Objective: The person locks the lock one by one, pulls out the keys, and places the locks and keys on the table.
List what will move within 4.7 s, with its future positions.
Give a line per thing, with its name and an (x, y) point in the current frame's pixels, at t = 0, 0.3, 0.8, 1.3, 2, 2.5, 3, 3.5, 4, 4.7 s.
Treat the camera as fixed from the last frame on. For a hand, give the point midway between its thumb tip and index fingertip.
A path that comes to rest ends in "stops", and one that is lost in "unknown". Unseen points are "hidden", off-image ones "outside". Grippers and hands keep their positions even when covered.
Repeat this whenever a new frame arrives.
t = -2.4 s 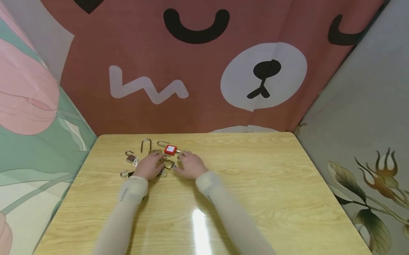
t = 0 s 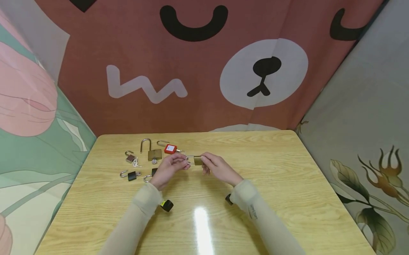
left hand: (189, 160) (191, 161) (192, 160) (194, 163) (196, 161) (198, 159) stops

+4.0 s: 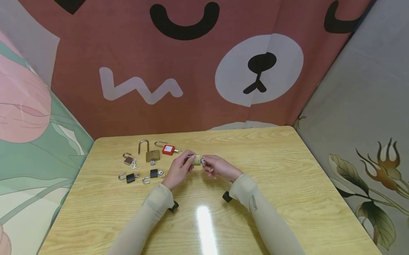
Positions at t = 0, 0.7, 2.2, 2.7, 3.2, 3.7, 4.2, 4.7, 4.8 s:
silver key for brass padlock: (203, 161) hidden (213, 158) (211, 164) (210, 170) (209, 176) stops
right hand: (204, 162) (204, 164) (216, 160) (213, 169) (210, 171) (211, 170) (202, 162) (199, 160) (199, 160)

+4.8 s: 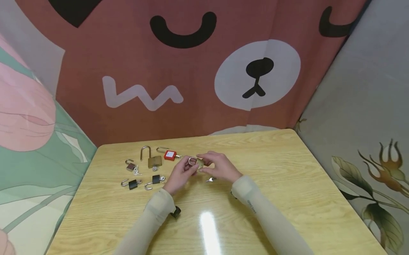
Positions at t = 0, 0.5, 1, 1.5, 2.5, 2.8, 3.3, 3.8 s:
small brass padlock: (199, 164) (202, 160) (204, 162) (207, 165) (208, 172) stops
left hand: (199, 164) (202, 160) (202, 157) (205, 163) (207, 171) stops
right hand: (200, 164) (200, 160) (203, 161) (206, 165) (207, 172) stops

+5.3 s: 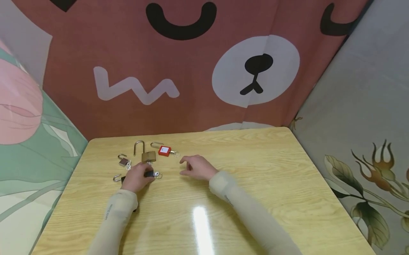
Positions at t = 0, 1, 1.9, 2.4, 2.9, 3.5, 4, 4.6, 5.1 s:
black padlock: (149, 174) (177, 167) (190, 160) (188, 161) (188, 162) (186, 165) (186, 164) stops
left hand: (155, 176) (178, 170) (184, 169) (181, 163) (181, 159) (183, 161) (185, 162) (191, 161) (188, 161)
right hand: (182, 169) (176, 174) (189, 161) (188, 162) (188, 165) stops

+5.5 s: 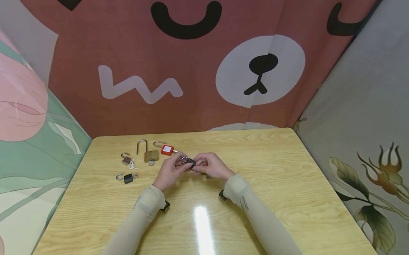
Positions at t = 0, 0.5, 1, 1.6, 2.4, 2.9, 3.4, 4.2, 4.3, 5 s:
black padlock: (191, 162) (181, 155) (181, 156) (183, 158) (186, 159) (188, 163) (191, 168) (191, 173) stops
silver key for black padlock: hidden (195, 166) (191, 170) (188, 182) stops
left hand: (192, 163) (182, 156) (182, 156) (185, 157) (187, 157) (189, 159) (191, 165) (192, 171) stops
right hand: (193, 167) (197, 168) (192, 172) (190, 178) (189, 158) (190, 161) (193, 167) (193, 173) stops

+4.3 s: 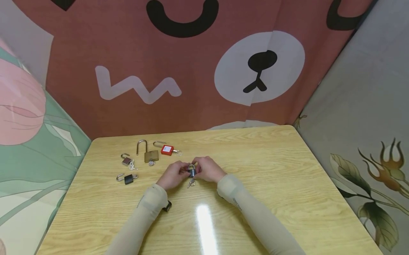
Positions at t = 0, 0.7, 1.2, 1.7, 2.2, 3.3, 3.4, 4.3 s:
red padlock with key: (167, 150) (167, 150) (167, 150) (167, 150) (167, 150) (171, 155) (171, 157) (182, 156)
left hand: (193, 171) (193, 172) (192, 172) (192, 171) (190, 169) (174, 155) (175, 157) (185, 154)
right hand: (194, 172) (194, 173) (194, 172) (196, 171) (196, 173) (193, 170) (193, 170) (188, 158)

